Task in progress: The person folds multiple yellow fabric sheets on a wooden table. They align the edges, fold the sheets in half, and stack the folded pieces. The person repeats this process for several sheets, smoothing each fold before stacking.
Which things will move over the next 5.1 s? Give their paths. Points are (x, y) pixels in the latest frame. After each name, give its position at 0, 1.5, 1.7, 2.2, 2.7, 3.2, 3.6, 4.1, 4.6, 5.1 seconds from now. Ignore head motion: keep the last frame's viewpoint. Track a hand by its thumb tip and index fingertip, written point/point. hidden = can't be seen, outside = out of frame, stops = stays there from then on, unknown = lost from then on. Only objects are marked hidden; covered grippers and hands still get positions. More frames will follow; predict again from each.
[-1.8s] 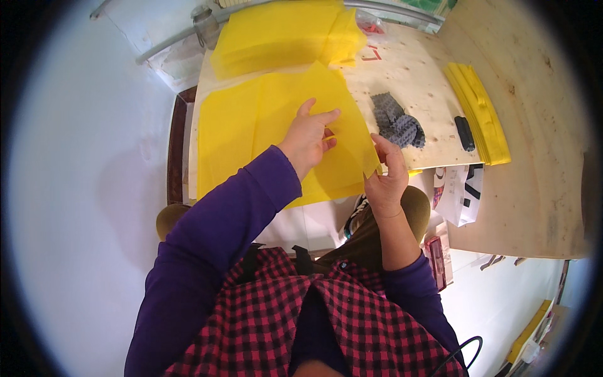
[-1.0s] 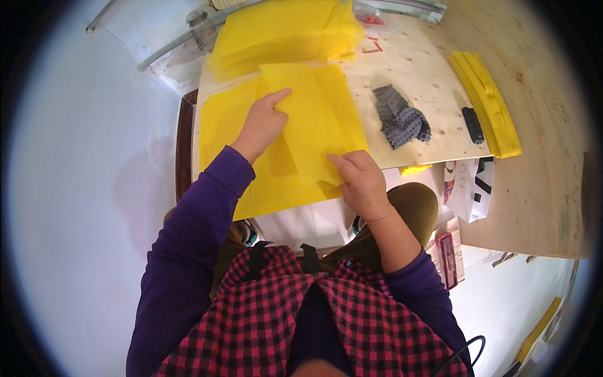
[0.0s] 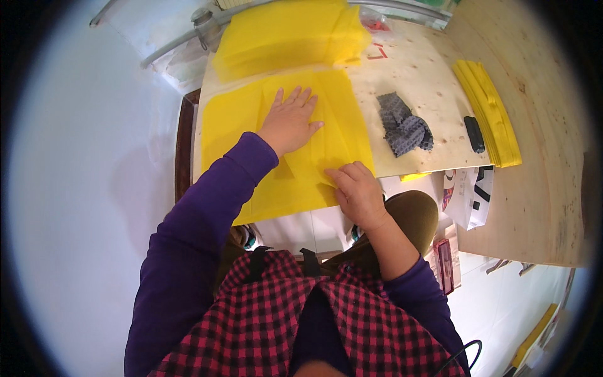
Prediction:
thin yellow fabric sheet: (290, 146) (291, 147) (291, 150) (288, 147) (288, 147) (288, 138) (288, 138) (286, 137) (277, 141) (273, 142)
left hand: (318, 123)/(313, 96) (319, 97)/(315, 78) (331, 108)/(329, 85) (309, 93)/(306, 69) (192, 174)/(186, 158) (187, 181)/(181, 170) (186, 179)/(181, 169) (186, 179)/(182, 169) (185, 181)/(183, 176) (187, 181)/(185, 176)
right hand: (340, 188)/(330, 173) (334, 201)/(339, 176) (323, 200)/(335, 152) (320, 202)/(331, 159) (349, 139)/(354, 123) (337, 107)/(347, 107) (357, 91)/(360, 96) (354, 100)/(361, 103) (349, 121)/(354, 118) (347, 124)/(351, 119)

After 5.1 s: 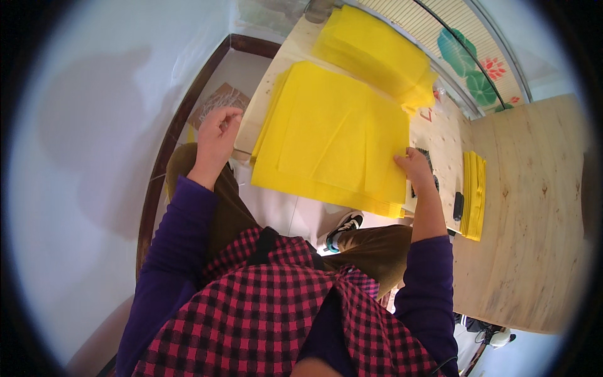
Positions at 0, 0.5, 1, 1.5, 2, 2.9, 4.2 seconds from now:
thin yellow fabric sheet: (377, 54) (377, 54) (377, 54) (377, 54) (379, 57) (454, 26) (416, 141)
left hand: (238, 119)/(238, 113) (237, 121)/(239, 114) (238, 123)/(240, 118) (234, 124)/(237, 119) (234, 122)/(238, 117) (327, 107)/(350, 114) (540, 123)/(555, 89)
right hand: (394, 156)/(395, 153) (407, 161)/(411, 158) (418, 131)/(417, 136) (422, 106)/(422, 109) (437, 108)/(436, 109) (536, 48)/(532, 36) unknown

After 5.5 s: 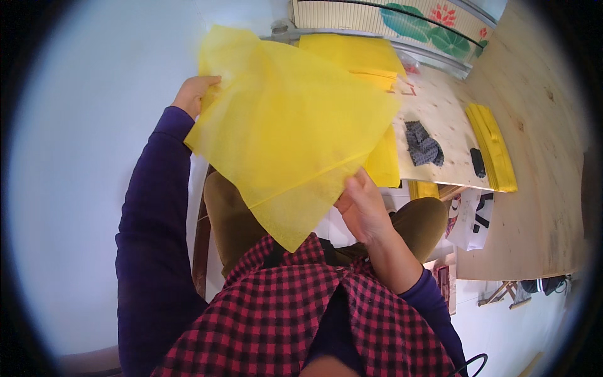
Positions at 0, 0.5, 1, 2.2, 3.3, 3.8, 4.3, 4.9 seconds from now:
thin yellow fabric sheet: (287, 132) (261, 145) (251, 147) (316, 136) (309, 138) (311, 139) (308, 142) (317, 145)
left hand: (217, 77)/(220, 80) (215, 95)/(217, 98) (201, 101)/(203, 103) (242, 110)/(244, 113) (239, 106)/(241, 110) (235, 108)/(238, 111) (245, 106)/(249, 108) (297, 105)/(296, 111)
right hand: (349, 178)/(331, 158) (339, 160)/(319, 163) (300, 187)/(290, 182) (381, 117)/(386, 111) (384, 121)/(390, 113) (382, 122)/(390, 113) (323, 139)/(324, 114) (315, 147)/(316, 124)

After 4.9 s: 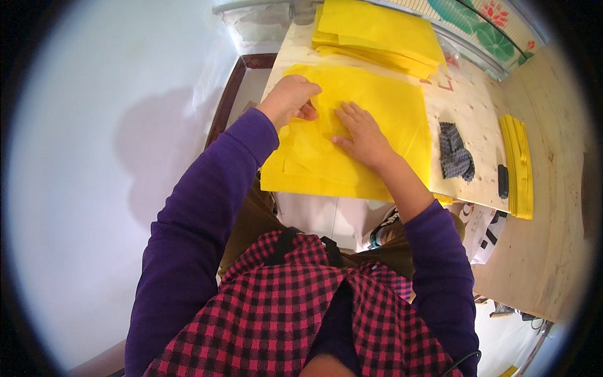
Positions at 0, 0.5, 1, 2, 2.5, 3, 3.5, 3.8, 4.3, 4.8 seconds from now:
thin yellow fabric sheet: (334, 130) (330, 128) (318, 126) (310, 126) (310, 125) (325, 122) (333, 124) (337, 125) stops
left hand: (319, 87)/(316, 93) (280, 66)/(286, 71) (249, 82)/(259, 82) (271, 69)/(282, 68) (259, 84)/(269, 82) (316, 82)/(321, 84) (327, 92)/(335, 95) (330, 94)/(336, 95) (330, 98)/(326, 87) (323, 104)/(314, 85)
right hand: (334, 139)/(338, 110) (307, 128)/(308, 99) (303, 139)/(305, 113) (323, 110)/(315, 91) (307, 113)/(307, 93) (314, 116)/(310, 98) (365, 119)/(359, 106) (361, 92)/(369, 83) (358, 107)/(362, 90) (356, 108)/(359, 94)

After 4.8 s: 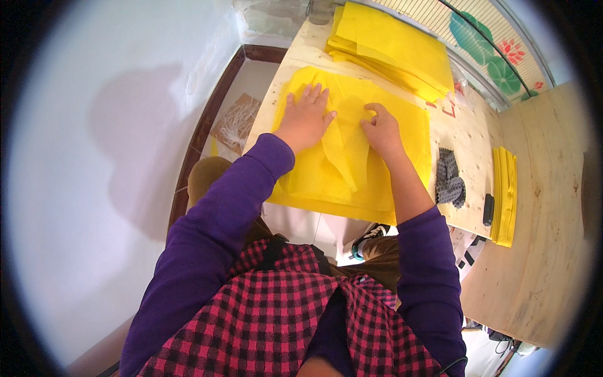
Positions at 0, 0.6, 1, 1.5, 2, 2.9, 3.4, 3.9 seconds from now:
left hand: (330, 113)/(324, 91) (318, 104)/(317, 85) stops
right hand: (363, 122)/(367, 108) (362, 124)/(366, 111) (326, 149)/(324, 119) (317, 196)/(305, 156) (307, 190)/(297, 152) (305, 231)/(284, 194) (332, 254)/(323, 207) (452, 218)/(444, 201)

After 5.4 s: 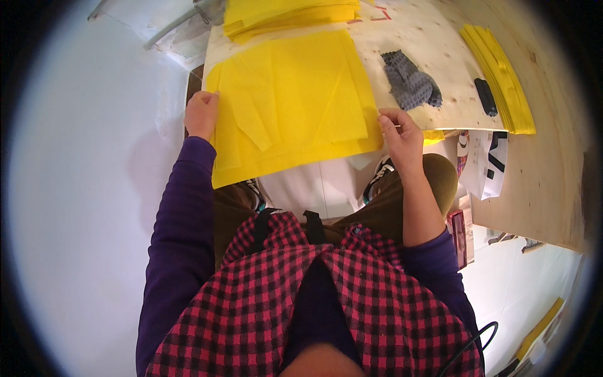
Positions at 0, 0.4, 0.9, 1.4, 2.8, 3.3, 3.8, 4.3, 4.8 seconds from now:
narrow folded yellow fabric strip: hidden hidden hidden hidden (304, 124) (285, 124) (286, 131) stops
left hand: (214, 93)/(210, 99) (199, 118)/(195, 114) (273, 169)/(269, 135) (283, 156)/(297, 127) (284, 147)/(290, 123) (211, 173)/(186, 137) (221, 153)/(225, 141) (219, 148)/(222, 140) (218, 149)/(221, 142)
right hand: (382, 118)/(381, 113) (385, 118)/(384, 112) (395, 114)/(393, 108) (416, 113)/(410, 108) (362, 114)/(356, 106) (368, 109)/(366, 105) (383, 118)/(373, 110) (376, 123)/(367, 112) (370, 116)/(364, 112)

